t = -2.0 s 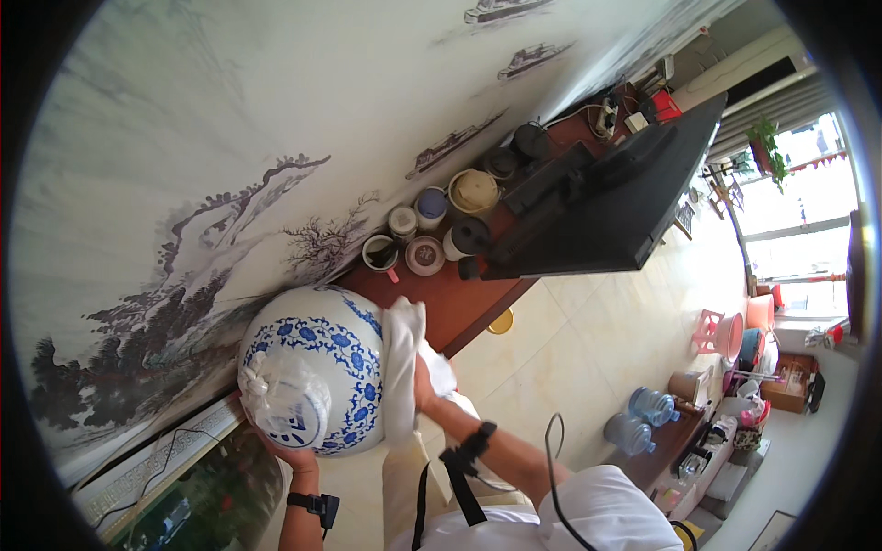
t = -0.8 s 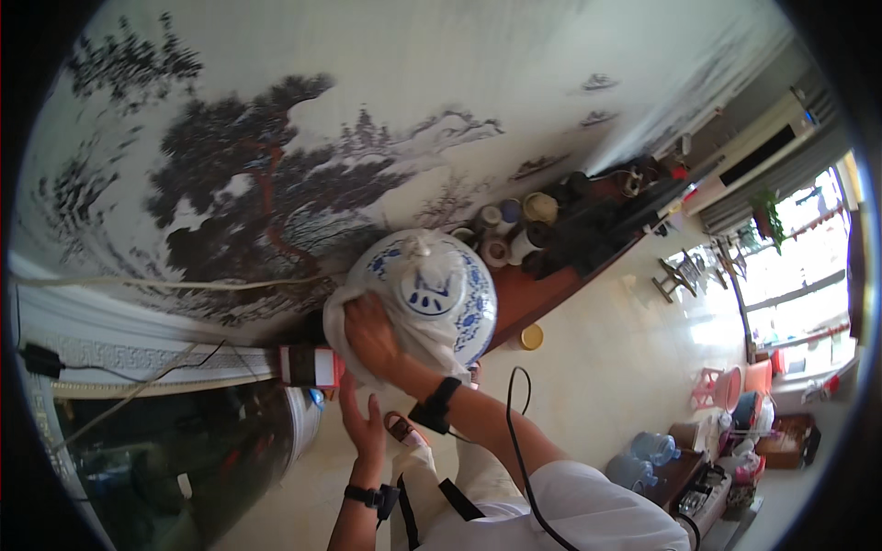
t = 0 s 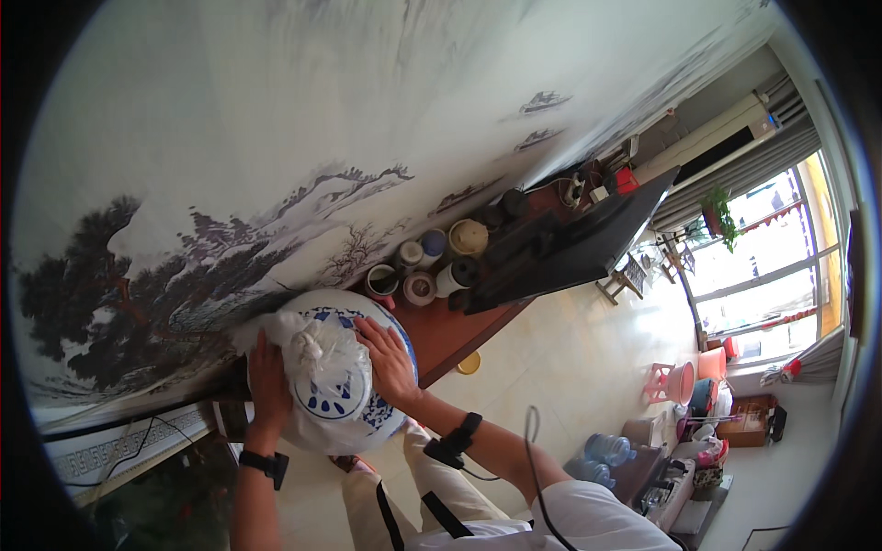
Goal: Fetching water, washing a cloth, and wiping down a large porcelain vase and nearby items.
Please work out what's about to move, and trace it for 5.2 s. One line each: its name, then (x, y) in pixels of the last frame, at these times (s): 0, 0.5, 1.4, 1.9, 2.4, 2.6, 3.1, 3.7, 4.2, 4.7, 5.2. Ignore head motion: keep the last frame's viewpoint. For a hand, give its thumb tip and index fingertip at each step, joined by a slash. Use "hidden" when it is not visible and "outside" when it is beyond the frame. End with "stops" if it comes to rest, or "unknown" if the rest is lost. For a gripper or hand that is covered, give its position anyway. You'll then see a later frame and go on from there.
white cloth: (283, 361) (262, 362) (307, 396) (262, 398) (298, 438) (313, 437) (281, 407) (282, 432) (259, 447) (330, 449) (303, 413)
left hand: (290, 364)/(285, 339) (269, 372)/(255, 351) (277, 398)/(295, 382) (307, 392)/(290, 375) (331, 438)/(304, 428) (348, 438)/(322, 426) (274, 397)/(261, 389) (281, 447)/(279, 445) (255, 467)/(250, 460) (323, 449)/(321, 446) (307, 400)/(308, 393)
right hand: (369, 357)/(356, 331) (362, 358)/(353, 331) (411, 344)/(412, 325) (415, 334)/(421, 315) (446, 341)/(457, 323) (456, 328)/(467, 310) (463, 322)/(475, 304) (478, 311)/(489, 292) (479, 306)/(490, 286) (447, 350)/(458, 325) (335, 442)/(332, 437)

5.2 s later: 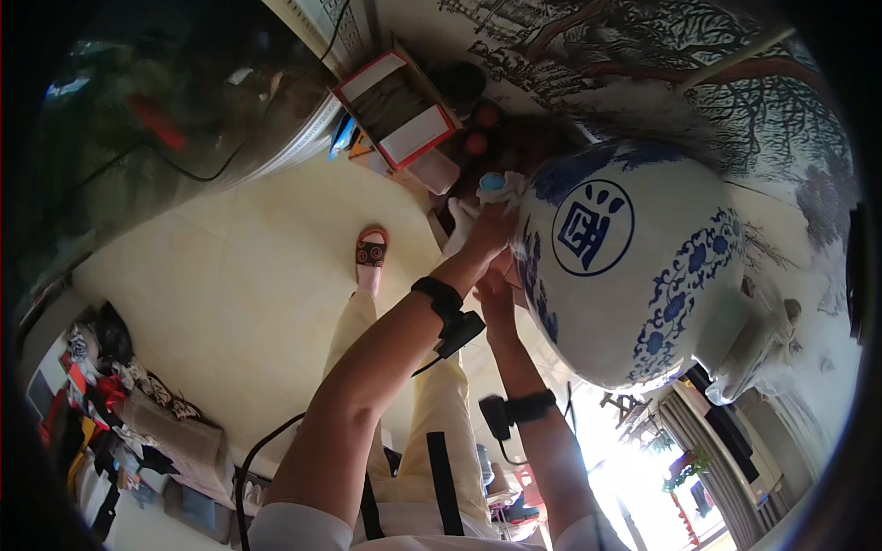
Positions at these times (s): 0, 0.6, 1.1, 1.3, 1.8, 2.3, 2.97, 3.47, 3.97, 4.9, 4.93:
white cloth: (482, 209) (470, 199) (477, 214) (489, 210) (472, 201) (489, 213) (515, 205) (556, 269) (503, 231) (496, 193) (497, 194)
left hand: (515, 212)/(516, 204) (506, 224)/(510, 216) (513, 225)/(512, 221) (499, 235)/(500, 233) (519, 217)/(518, 207) (529, 240)/(533, 227) (557, 250)/(558, 222) (602, 346)/(622, 306) (524, 282)/(516, 289) (508, 208)/(501, 177) (509, 205)/(502, 174)
right hand: (474, 276)/(474, 266) (496, 215)/(491, 210) (505, 241)/(496, 225) (505, 244)/(492, 236) (498, 254)/(496, 245) (490, 281)/(491, 267) (480, 297)/(473, 290) (472, 310)/(463, 309) (475, 318)/(465, 315) stops

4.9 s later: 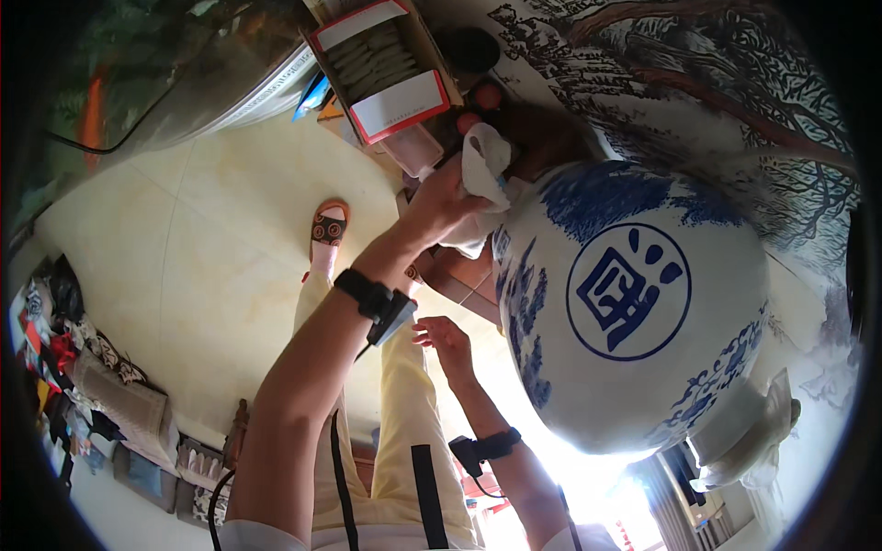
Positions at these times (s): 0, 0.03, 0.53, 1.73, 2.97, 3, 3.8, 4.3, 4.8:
white cloth: (480, 186) (481, 187) (447, 208) (458, 180) (416, 199) (418, 197) (442, 189) (453, 183) (434, 184)
left hand: (493, 208)/(489, 165) (494, 204)/(491, 162) (447, 198)/(447, 178) (469, 171)/(473, 151) (420, 199)/(423, 167) (417, 194)/(421, 167) (432, 187)/(415, 197) (444, 169)/(437, 161) (426, 166)/(422, 167)
right hand: (431, 325)/(421, 321) (430, 326)/(421, 322) (437, 326)/(428, 324) (457, 301)/(449, 283) (443, 200)/(455, 193) (448, 203)/(461, 195) (484, 200)/(495, 191) (481, 217)/(506, 214) (441, 216)/(458, 196)

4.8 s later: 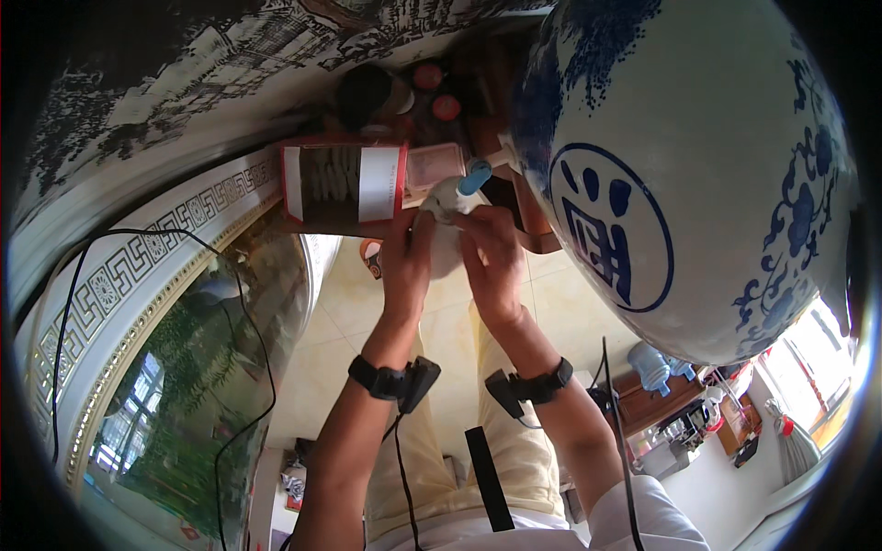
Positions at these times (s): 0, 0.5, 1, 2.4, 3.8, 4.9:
white cloth: (446, 220) (450, 205) (448, 200) (451, 244) (457, 225) (463, 220)
left hand: (429, 215)/(432, 212) (420, 195)/(426, 194) (433, 199)/(437, 203) (440, 247)/(441, 248) (426, 238)/(428, 243) (448, 233)/(444, 224)
right hand: (473, 236)/(465, 216) (481, 221)/(477, 199) (475, 210)/(472, 197) (481, 219)/(478, 213) (494, 178)/(495, 163) (497, 191)/(496, 173)

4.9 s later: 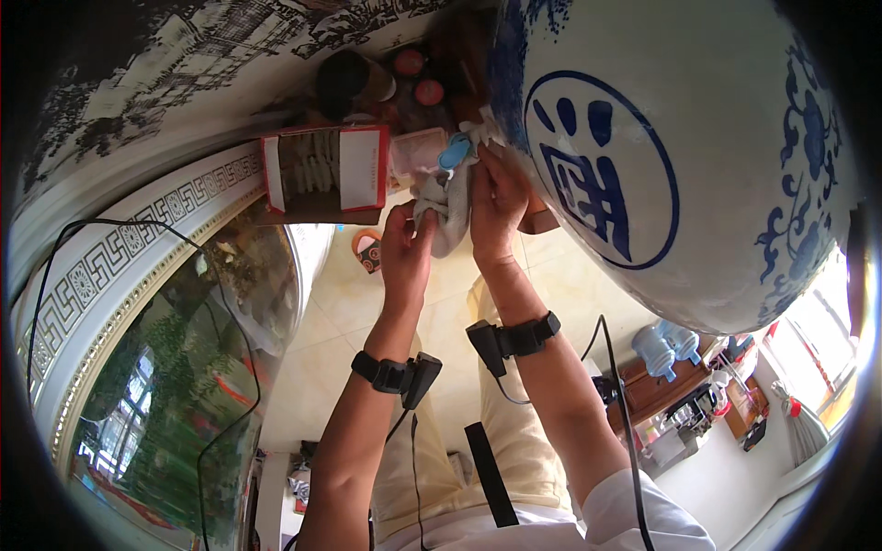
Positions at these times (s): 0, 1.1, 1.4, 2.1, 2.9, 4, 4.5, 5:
white cloth: (448, 200) (464, 218) (454, 217) (442, 139) (440, 150) (447, 164) (448, 156) (458, 178)
left hand: (433, 215)/(428, 206) (449, 265)/(433, 217) (460, 224)/(452, 206) (451, 120)/(457, 128) (457, 164)/(465, 131) (468, 145)/(470, 129) (466, 145)/(474, 131) (478, 184)/(470, 158)
right hand: (481, 168)/(479, 149) (513, 215)/(507, 191) (479, 251)/(466, 223) (494, 244)/(482, 227) (486, 247)/(474, 235) (489, 243)/(477, 228) (484, 250)/(473, 239) (495, 258)/(489, 251)

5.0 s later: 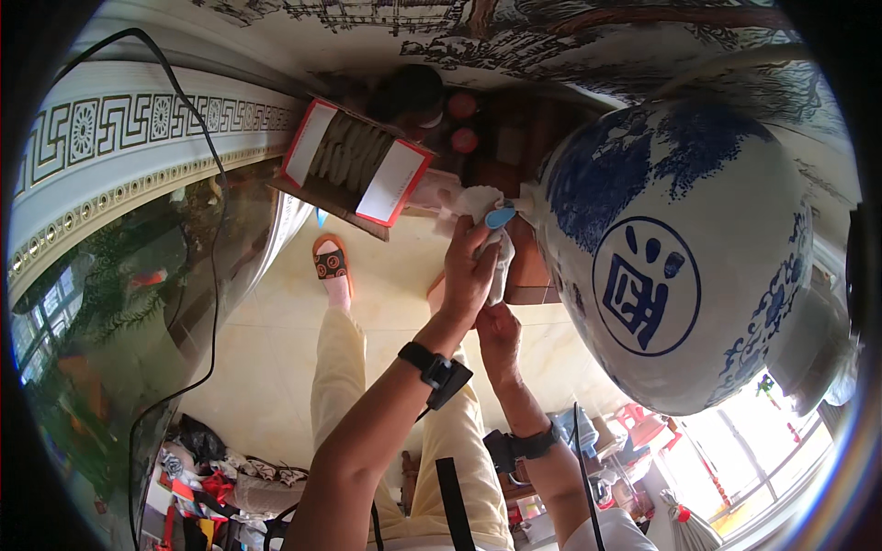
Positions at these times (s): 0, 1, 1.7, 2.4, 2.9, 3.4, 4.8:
white cloth: (482, 231) (513, 221) (499, 230) (507, 240) (493, 245) (507, 238) (474, 224)
left hand: (496, 243)/(502, 219) (534, 247)/(529, 199) (532, 238)/(527, 199) (535, 255)/(535, 208) (521, 260)/(508, 238) (532, 246)/(526, 241) (517, 245)/(527, 197)
right hand: (478, 311)/(474, 303) (490, 331)/(489, 321) (499, 329)/(494, 321) (491, 331)/(485, 325) (516, 320)/(509, 320) (506, 337)/(501, 325) (497, 331)/(491, 329)

